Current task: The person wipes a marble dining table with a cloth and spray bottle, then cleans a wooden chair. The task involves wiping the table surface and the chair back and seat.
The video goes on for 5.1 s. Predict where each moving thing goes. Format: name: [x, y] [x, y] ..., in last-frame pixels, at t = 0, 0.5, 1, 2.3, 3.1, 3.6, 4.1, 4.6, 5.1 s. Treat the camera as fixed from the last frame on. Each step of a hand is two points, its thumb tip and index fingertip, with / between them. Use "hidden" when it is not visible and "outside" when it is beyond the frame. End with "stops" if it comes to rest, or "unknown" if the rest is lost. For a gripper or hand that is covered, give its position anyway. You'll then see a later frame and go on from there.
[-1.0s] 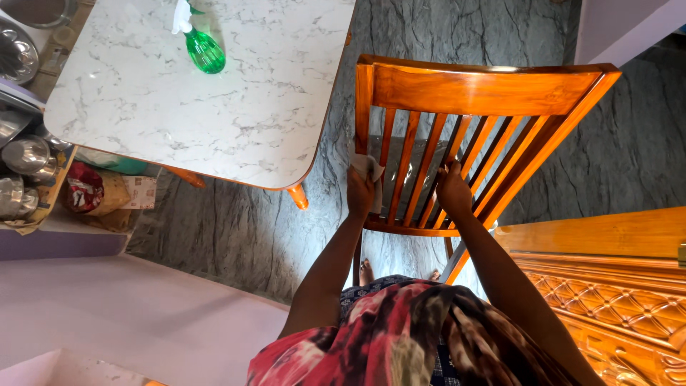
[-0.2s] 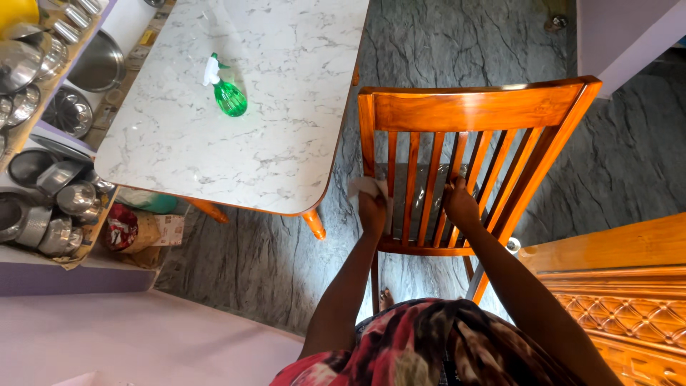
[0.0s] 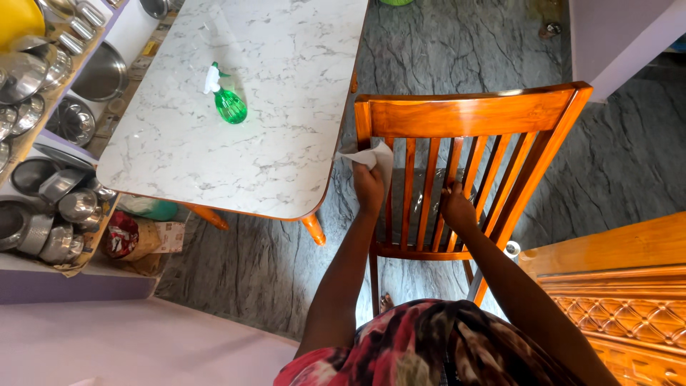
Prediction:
light grey cloth: [374, 162] [401, 143] [391, 184] [409, 159] [409, 218] [408, 197] [436, 155] [438, 161] [427, 189]
left hand: [374, 166]/[366, 158] [403, 147]/[392, 142] [401, 189]/[393, 178] [433, 161]/[417, 149] [416, 217]/[412, 205] [415, 199]/[410, 195] [461, 173]/[465, 149] [442, 157]/[445, 143] [439, 196]/[436, 174]

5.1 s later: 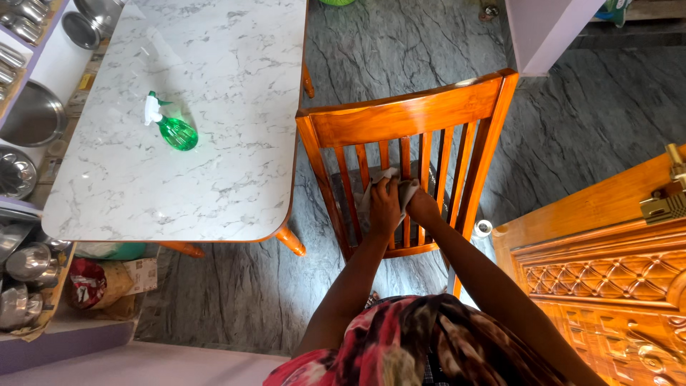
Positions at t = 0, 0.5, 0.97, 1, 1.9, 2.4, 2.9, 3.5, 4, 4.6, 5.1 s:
light grey cloth: [388, 193] [389, 167] [397, 170] [397, 168] [381, 186] [386, 205] [384, 235] [388, 210] [407, 172] [408, 169] [410, 189]
left hand: [401, 198]/[393, 178] [399, 174]/[399, 159] [386, 153]/[387, 134] [387, 152]/[387, 127] [399, 154]/[376, 105] [363, 191]/[353, 171] [354, 194]/[337, 180] [354, 199]/[341, 187] [356, 201]/[345, 195] [357, 201]/[341, 189] [386, 188]/[372, 165]
right hand: [406, 196]/[409, 186] [404, 191]/[410, 182] [398, 191]/[413, 183] [399, 191]/[414, 183] [374, 157]/[374, 147] [381, 194]/[380, 188] [377, 229]/[376, 223] [378, 198]/[377, 195] [426, 175]/[421, 165] [404, 159]/[401, 158] [397, 182]/[395, 183]

